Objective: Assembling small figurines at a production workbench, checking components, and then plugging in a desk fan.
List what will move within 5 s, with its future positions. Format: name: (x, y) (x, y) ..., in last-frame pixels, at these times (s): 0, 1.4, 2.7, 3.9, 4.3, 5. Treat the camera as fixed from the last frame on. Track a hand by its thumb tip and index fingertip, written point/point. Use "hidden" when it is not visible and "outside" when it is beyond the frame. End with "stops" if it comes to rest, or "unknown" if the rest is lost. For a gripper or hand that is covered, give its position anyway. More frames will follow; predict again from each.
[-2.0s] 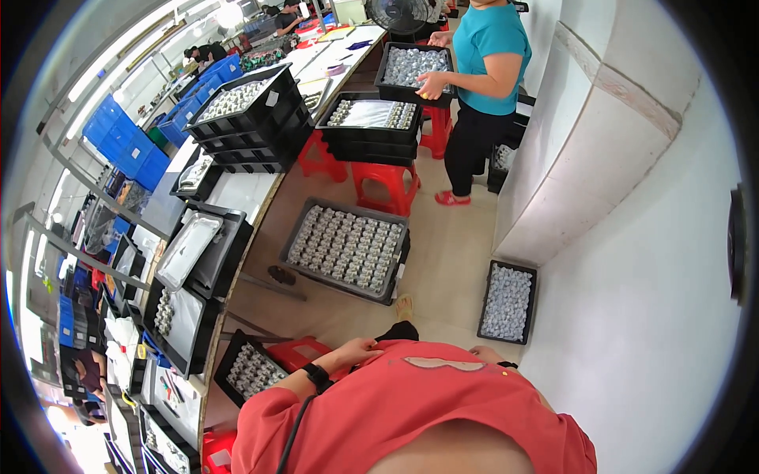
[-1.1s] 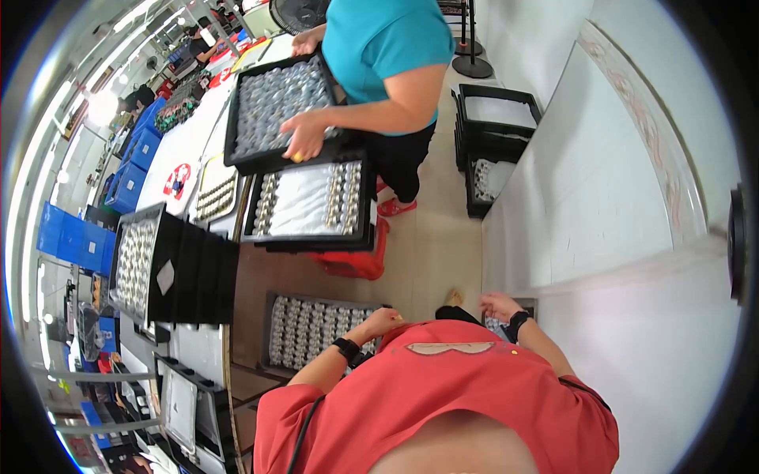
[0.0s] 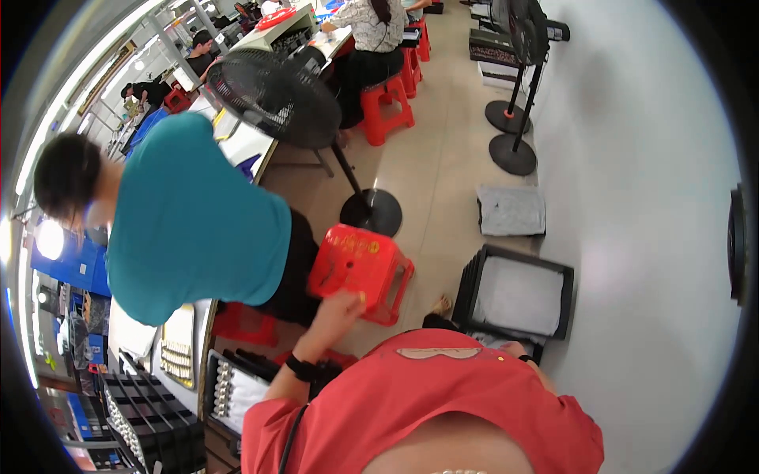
left hand: (365, 311)/(362, 306) outside outside outside outside (459, 7)/(461, 9)
right hand: (502, 348)/(502, 351) (460, 67)/(461, 71) (482, 23)/(481, 24) outside outside outside

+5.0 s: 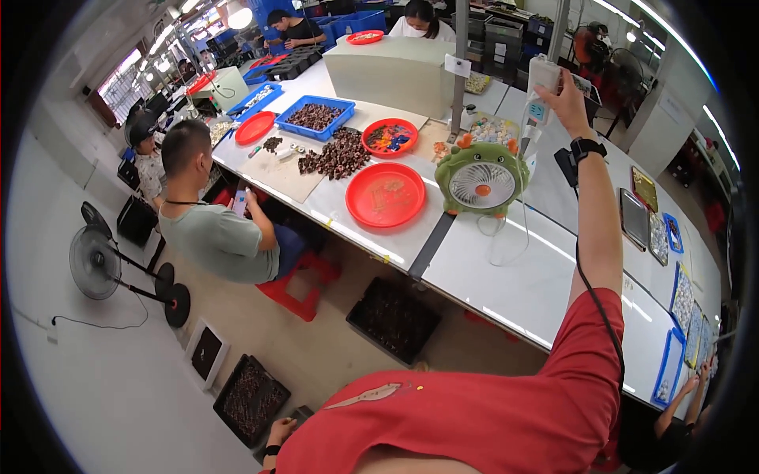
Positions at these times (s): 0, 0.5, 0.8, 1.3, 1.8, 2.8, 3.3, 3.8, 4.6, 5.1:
green cartoon desk fan with orange antlers: (482, 181) (482, 181) (480, 181) (496, 177) (514, 176) (520, 182) (523, 186) (512, 177) (504, 186) (506, 189)
left hand: (295, 420)/(293, 421) (308, 406)/(305, 405) (307, 419)/(303, 418) (312, 420)/(306, 418) (313, 412)/(305, 410) (311, 413)/(305, 411) (312, 409)/(304, 406) (452, 284)/(458, 264) (521, 298)/(530, 278) (445, 296)/(449, 279)
right hand: (539, 87)/(553, 71) (556, 126)/(558, 121) (506, 147)/(508, 138) (525, 148)/(527, 146) (547, 154)/(547, 150) (544, 170)/(551, 147) (548, 176)/(554, 154) (541, 171)/(554, 156) (529, 179)/(540, 159) (550, 190)/(555, 166)

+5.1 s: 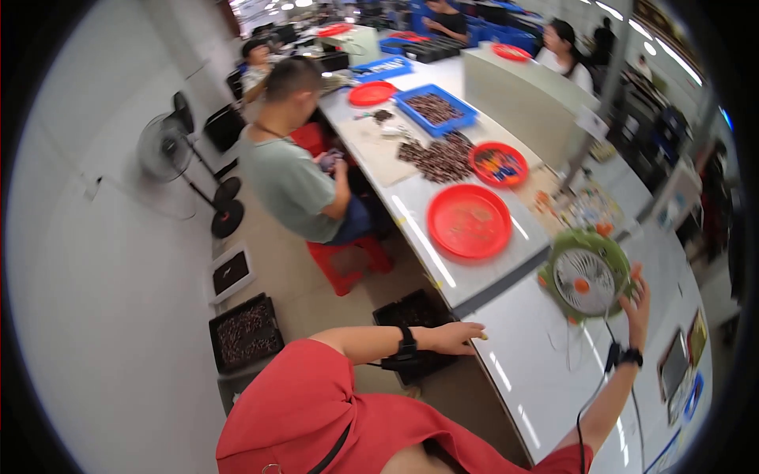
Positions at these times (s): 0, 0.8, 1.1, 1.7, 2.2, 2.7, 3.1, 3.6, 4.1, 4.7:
left hand: (473, 353)/(486, 337) (254, 347)/(254, 344) (227, 344)/(227, 343) (214, 330)/(214, 331) (206, 313)/(206, 318) (202, 238)/(202, 240) (223, 177)/(225, 179) (236, 148)/(236, 150) (239, 111)/(241, 112) (226, 152)/(225, 156)
right hand: (624, 299)/(640, 276) (296, 306)/(298, 299) (217, 299)/(219, 294) (186, 245)/(187, 244) (177, 208)/(177, 208) (194, 170)/(195, 170) (228, 146)/(231, 147) (227, 122)/(229, 124) (233, 104)/(234, 107) (222, 95)/(222, 97)

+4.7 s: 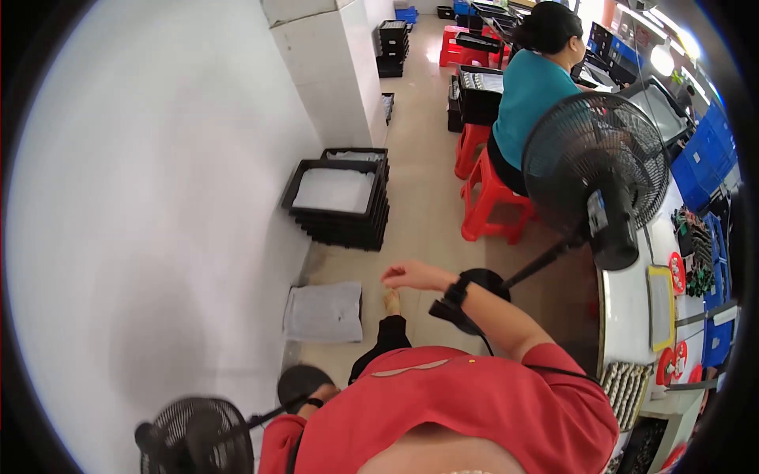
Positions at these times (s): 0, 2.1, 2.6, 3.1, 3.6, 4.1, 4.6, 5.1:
empty silver metal tray: hidden (524, 33) (524, 33) (524, 33) (525, 34) (525, 14) (525, 5) (472, 24)
left hand: (340, 381)/(334, 382) (399, 53)/(399, 57) (468, 24)/(468, 25) (516, 33)/(515, 33) (528, 44)/(528, 46) (528, 28)/(528, 30) (533, 14)/(535, 17) (489, 13)/(489, 17)
right hand: (389, 281)/(386, 278) (455, 50)/(454, 53) (457, 59)/(457, 62) (458, 64)/(458, 66) (456, 56)/(456, 59) (459, 55)/(458, 59) (453, 51)/(452, 55) (434, 22)/(444, 25)

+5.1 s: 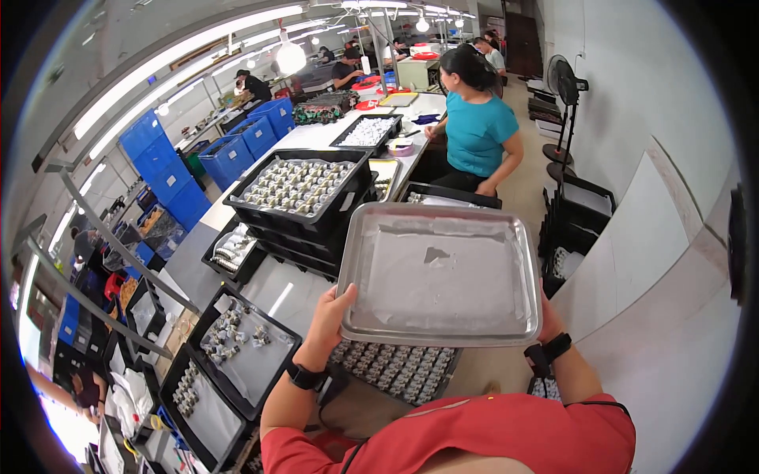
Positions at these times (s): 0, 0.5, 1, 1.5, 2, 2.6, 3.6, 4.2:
empty silver metal tray: (440, 274) (525, 238) (550, 193) (564, 157) (564, 124) (525, 73) (446, 53) (431, 53)
left hand: (354, 285)/(362, 284) (527, 217)/(514, 196) (627, 190)/(636, 202) (541, 103)/(555, 109) (541, 107)/(549, 114) (516, 87)/(521, 89) (528, 73)/(521, 69) (513, 54)/(503, 57)
right hand: (543, 279)/(515, 283) (592, 272)/(580, 271) (593, 216)/(587, 213) (589, 171)/(586, 169) (585, 136)/(583, 136) (547, 77)/(545, 77) (455, 55)/(455, 55) (434, 56)/(434, 56)

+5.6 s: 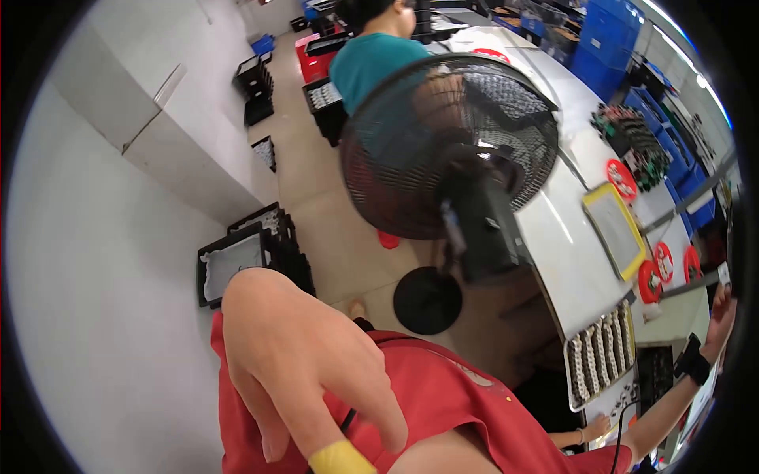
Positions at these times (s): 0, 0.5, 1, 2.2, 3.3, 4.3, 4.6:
left hand: (283, 460)/outside (117, 274)/(111, 259) (121, 257)/(122, 249) (257, 87)/(260, 89) (239, 120)/(238, 123) (277, 48)/(277, 49) (307, 17)/(309, 17)
right hand: (720, 286)/(718, 279) (233, 95)/(236, 87) (193, 144)/(193, 141) (284, 106)/(288, 106) (293, 66)/(293, 68) (307, 37)/(308, 38) (325, 14)/(326, 15)

